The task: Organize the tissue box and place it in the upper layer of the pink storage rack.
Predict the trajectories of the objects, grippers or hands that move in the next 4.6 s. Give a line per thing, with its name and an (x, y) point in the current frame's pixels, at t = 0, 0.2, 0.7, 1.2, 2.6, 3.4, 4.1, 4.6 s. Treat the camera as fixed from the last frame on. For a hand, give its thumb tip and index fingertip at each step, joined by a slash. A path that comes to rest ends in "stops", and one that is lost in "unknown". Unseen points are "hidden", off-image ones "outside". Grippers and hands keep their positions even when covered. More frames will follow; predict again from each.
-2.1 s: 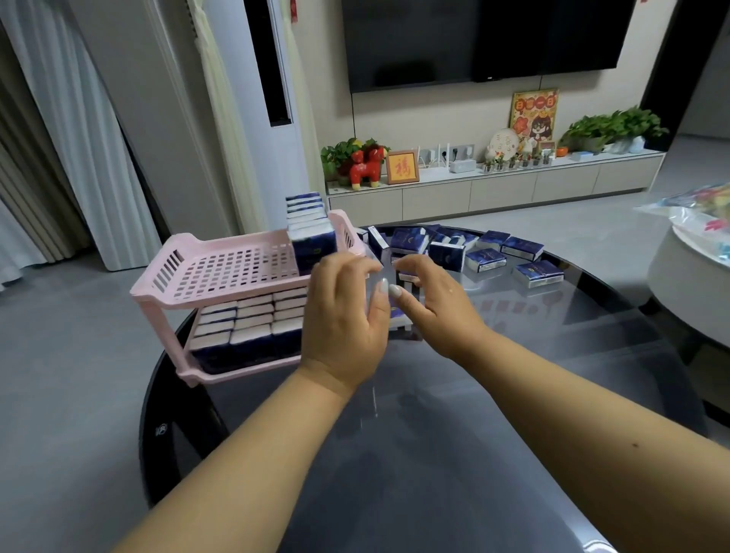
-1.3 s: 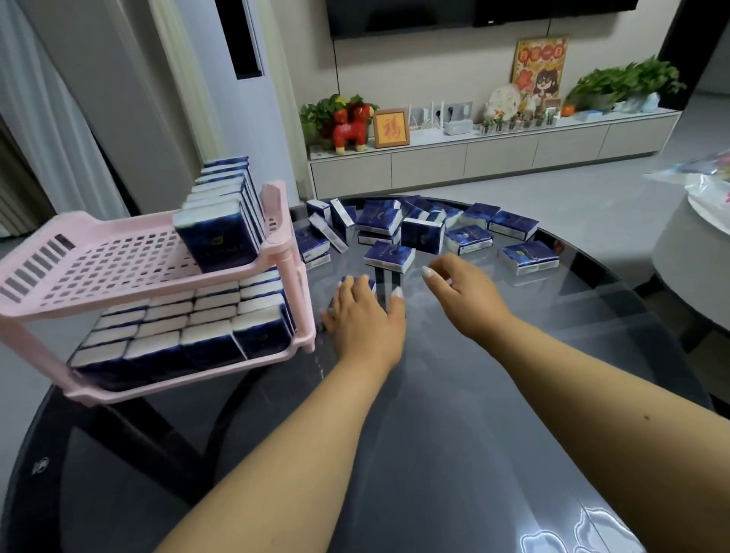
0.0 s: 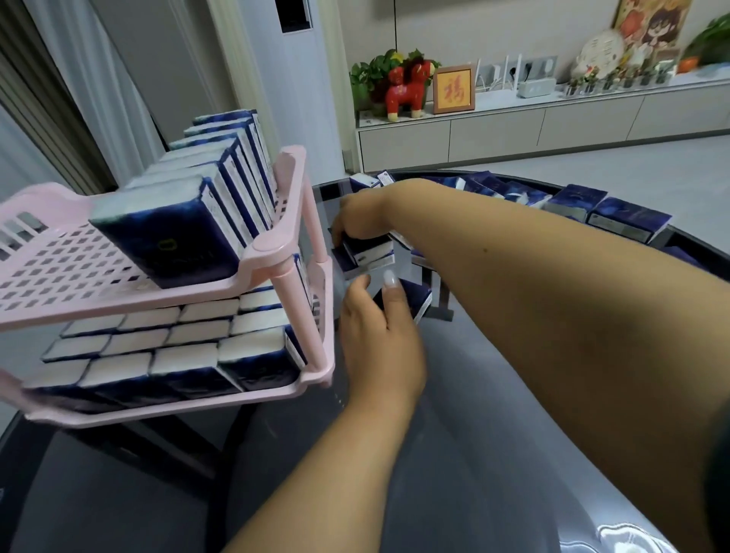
blue tissue pack: hidden hidden (422, 277) (422, 277) (422, 277) (445, 471) (334, 510) (343, 507)
left hand: (386, 268)/(373, 269) (386, 276)/(372, 270) (388, 273)/(378, 268) (392, 270)/(364, 254) outside outside outside outside
right hand: (346, 228)/(331, 242) (373, 252)/(368, 262) (375, 142)/(375, 130) (388, 227)/(373, 231) outside outside outside outside

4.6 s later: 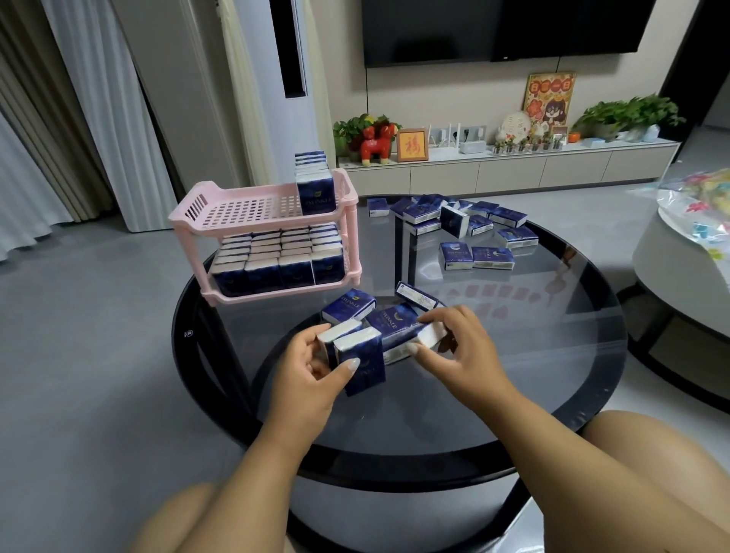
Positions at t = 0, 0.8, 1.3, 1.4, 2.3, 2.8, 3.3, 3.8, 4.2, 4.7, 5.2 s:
blue tissue pack: (340, 340) (362, 335) (363, 334) (360, 333) (237, 166) (257, 157) (271, 162) (278, 162) stops
blue tissue pack: (362, 359) (376, 345) (373, 346) (369, 345) (250, 181) (265, 169) (277, 172) (282, 171) (281, 170) (277, 162) (277, 162)
blue tissue pack: (411, 344) (386, 371) (378, 369) (374, 369) (247, 185) (263, 167) (272, 169) (274, 173) (273, 171) (261, 147) (261, 147)
left hand: (354, 365)/(337, 329) (387, 385)/(358, 333) (389, 389)/(366, 337) (382, 387)/(361, 335) (262, 212)/(239, 167) (273, 187)/(259, 159) (281, 189)/(267, 162) (287, 191)/(285, 175) (287, 193)/(276, 170) (257, 161)/(233, 130) (351, 320)/(332, 300)
right hand: (407, 343)/(417, 321) (397, 351)/(383, 333) (391, 355)/(373, 326) (395, 355)/(375, 328) (344, 337)/(356, 349) (345, 325)/(352, 342) (344, 325)/(351, 339) (343, 324)/(349, 339) (343, 326)/(351, 339) (349, 321)/(363, 336) (372, 323)/(395, 308)

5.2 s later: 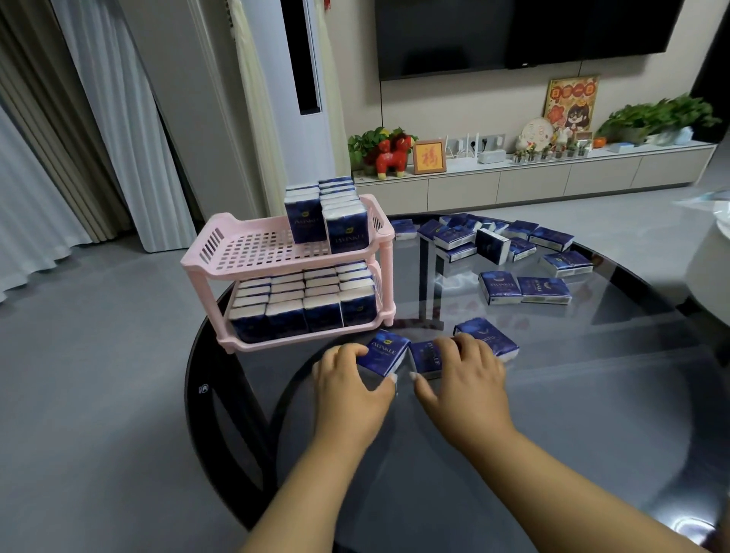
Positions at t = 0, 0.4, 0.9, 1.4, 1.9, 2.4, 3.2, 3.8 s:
blue tissue pack: (429, 357) (437, 349) (397, 369) (392, 371) (284, 235) (306, 234) stops
blue tissue pack: (383, 353) (370, 333) (376, 352) (384, 347) (266, 208) (303, 207) stops
left hand: (390, 375)/(367, 350) (365, 344)/(371, 339) (403, 367)/(393, 353) (403, 383)/(381, 347) (292, 242)/(264, 208) (310, 241)/(288, 206) (316, 237)/(285, 217) (301, 195)/(268, 174)
right hand: (415, 377)/(439, 357) (424, 362)/(450, 345) (401, 391)/(396, 337) (397, 380)/(383, 352) (405, 378)/(397, 358) (403, 374)/(397, 359) (398, 373)/(398, 369) (407, 375)/(402, 373)

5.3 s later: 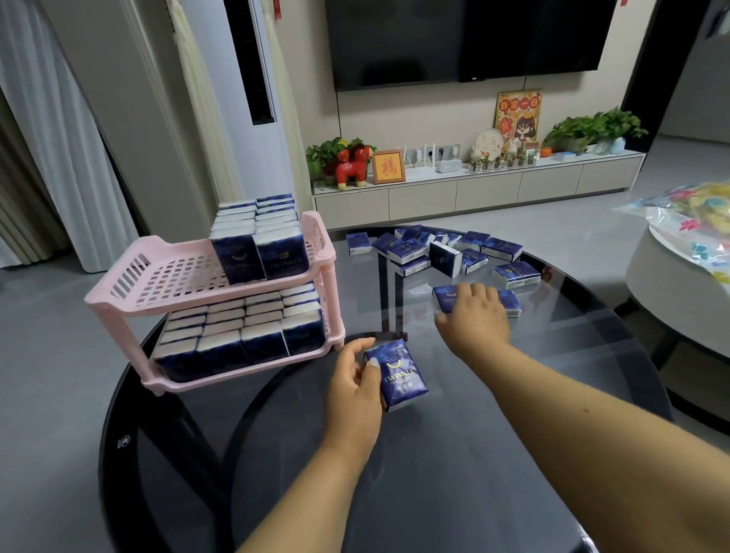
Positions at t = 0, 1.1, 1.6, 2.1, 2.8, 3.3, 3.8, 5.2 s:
blue tissue pack: (396, 372) (375, 363) (365, 358) (203, 296) (218, 226) (231, 239) stops
blue tissue pack: (449, 299) (398, 378) (377, 375) (231, 319) (227, 255) (235, 263) stops
left hand: (372, 361)/(379, 342) (402, 369)/(377, 350) (390, 388)/(367, 357) (240, 334)/(206, 287) (228, 263)/(216, 219) (230, 257)/(216, 222) (220, 251)/(210, 225) (430, 274)/(424, 281)
right hand: (441, 305)/(460, 289) (416, 354)/(408, 369) (393, 368)/(380, 375) (391, 367)/(393, 375) (381, 366)/(397, 383) (384, 370)/(400, 385) (384, 366)/(400, 388) (507, 232)/(510, 248)

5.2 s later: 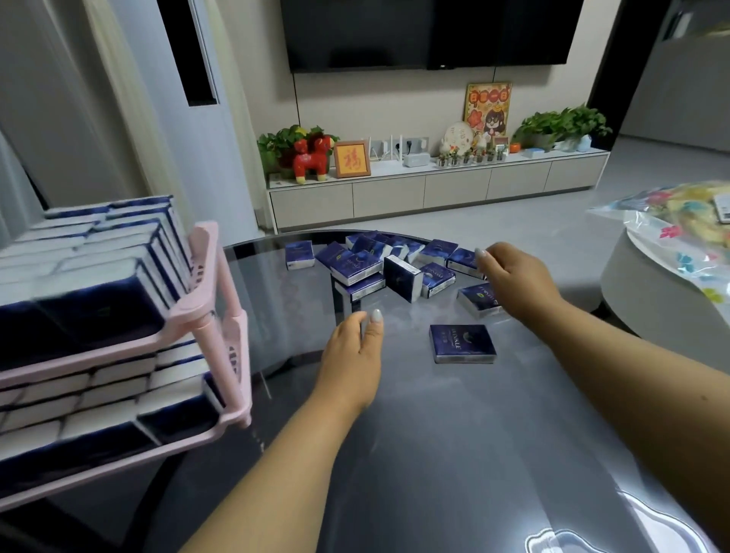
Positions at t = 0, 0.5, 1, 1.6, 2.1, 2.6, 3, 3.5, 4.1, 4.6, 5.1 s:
blue tissue pack: (462, 343) (462, 343) (475, 393) (516, 421) stops
blue tissue pack: (480, 300) (480, 300) (484, 353) (506, 365) stops
blue tissue pack: (467, 263) (469, 266) (466, 295) (460, 344) stops
blue tissue pack: (436, 279) (436, 279) (409, 352) (407, 427) stops
blue tissue pack: (403, 278) (403, 278) (361, 300) (351, 300) (367, 398) (363, 518) stops
blue tissue pack: (355, 267) (355, 267) (355, 267) (353, 265) (371, 352) (390, 458) stops
blue tissue pack: (438, 252) (438, 252) (387, 313) (480, 497) stops
blue tissue pack: (360, 286) (360, 286) (360, 286) (360, 286) (361, 316) (413, 399) stops
blue tissue pack: (299, 254) (299, 254) (299, 254) (299, 254) (299, 254) (299, 254) (299, 254) (299, 254) (299, 254) (288, 265) (328, 298)
blue tissue pack: (331, 254) (331, 254) (331, 254) (331, 254) (331, 254) (331, 254) (331, 254) (294, 284) (312, 457) stops
blue tissue pack: hidden hidden (383, 254) (383, 254) (383, 254) (394, 246) (372, 288) (417, 360) stops
left hand: (377, 310)/(373, 312) (357, 297)/(364, 313) (343, 295)/(351, 315) (332, 290)/(349, 302) (299, 282)/(318, 286) (314, 286)/(337, 291) (302, 287)/(320, 288) (289, 286)/(304, 279) (292, 287)/(313, 294) (288, 289)/(309, 292) (296, 290)/(314, 298)
right hand: (479, 247)/(482, 268) (431, 247)/(435, 240) (397, 300)/(382, 310) (341, 244)/(347, 241) (358, 332)/(358, 342) (384, 242)/(397, 226) (366, 281)/(362, 295) (291, 280)/(294, 281) (314, 270)/(314, 272) (283, 279)/(283, 250) (346, 250)/(356, 237)

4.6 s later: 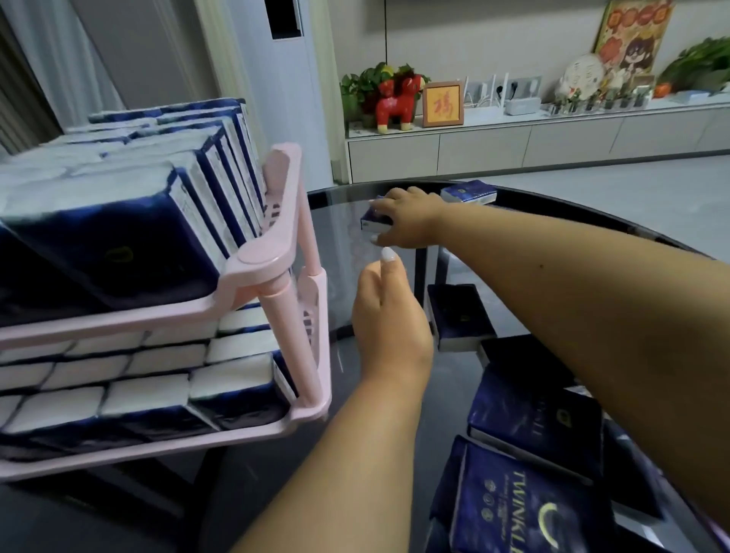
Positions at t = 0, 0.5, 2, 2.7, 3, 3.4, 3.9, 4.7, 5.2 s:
blue tissue pack: outside outside outside outside outside outside outside (312, 542) outside
blue tissue pack: (525, 507) (525, 507) (525, 507) (525, 507) (525, 507) (525, 507) (476, 497) (393, 535) outside
blue tissue pack: (378, 218) (440, 267) (505, 307) outside outside stops
left hand: (383, 249)/(410, 255) (395, 251)/(420, 265) (473, 317)/(466, 332) outside/(401, 481) outside outside outside outside outside
right hand: (368, 235)/(370, 199) (450, 205)/(462, 190) (516, 307)/(527, 275) outside outside outside outside outside outside

